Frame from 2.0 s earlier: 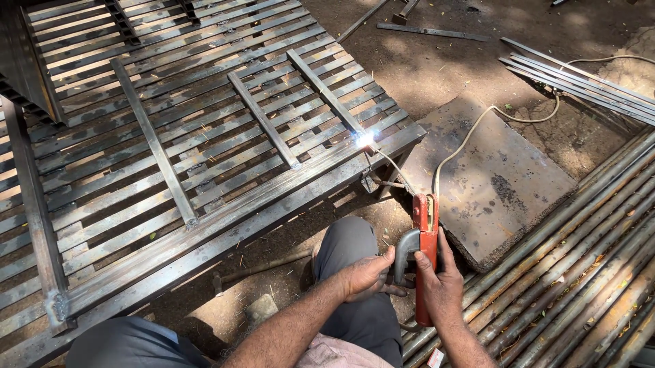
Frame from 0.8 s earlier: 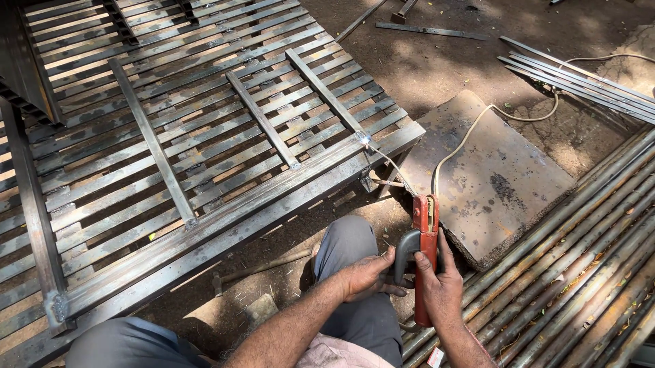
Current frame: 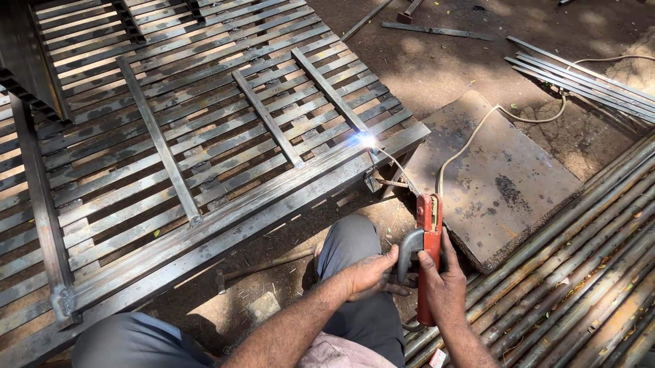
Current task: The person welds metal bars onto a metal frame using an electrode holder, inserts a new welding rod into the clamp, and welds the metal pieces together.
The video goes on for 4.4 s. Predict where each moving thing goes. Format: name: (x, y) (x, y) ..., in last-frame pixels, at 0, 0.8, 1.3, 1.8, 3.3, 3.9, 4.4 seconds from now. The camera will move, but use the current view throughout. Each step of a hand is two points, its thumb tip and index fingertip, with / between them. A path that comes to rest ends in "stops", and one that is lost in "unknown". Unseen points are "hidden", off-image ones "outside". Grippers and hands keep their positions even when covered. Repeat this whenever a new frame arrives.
right hand: (422, 255)/(443, 231) (419, 253)/(440, 227) (421, 255)/(443, 230) (420, 255)/(440, 231) (412, 262)/(437, 234) stops

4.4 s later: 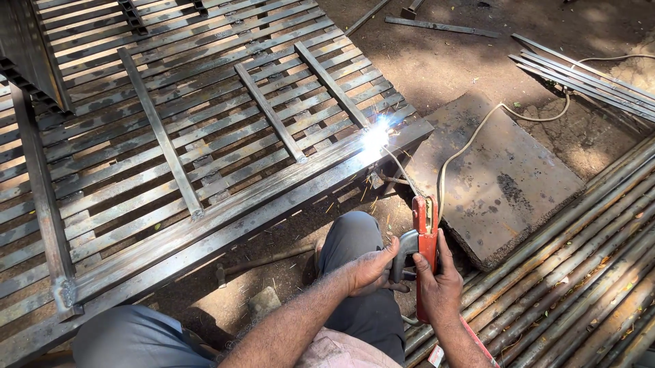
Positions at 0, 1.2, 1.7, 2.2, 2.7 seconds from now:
red electrode holder with welding rod: (426, 251) (447, 268) (462, 269) (423, 273) (394, 276)
square-tube metal frame with crossbars: (244, 200) (244, 200) (244, 200) (253, 195) (203, 183)
left hand: (394, 238)/(418, 250) (318, 208)/(303, 193) (279, 199)/(267, 181) (281, 199)/(275, 181) (237, 198)/(218, 175)
right hand: (414, 259)/(440, 231) (440, 265)/(447, 259) (436, 273)/(441, 273) (379, 273)/(389, 263) (404, 299)/(406, 272)

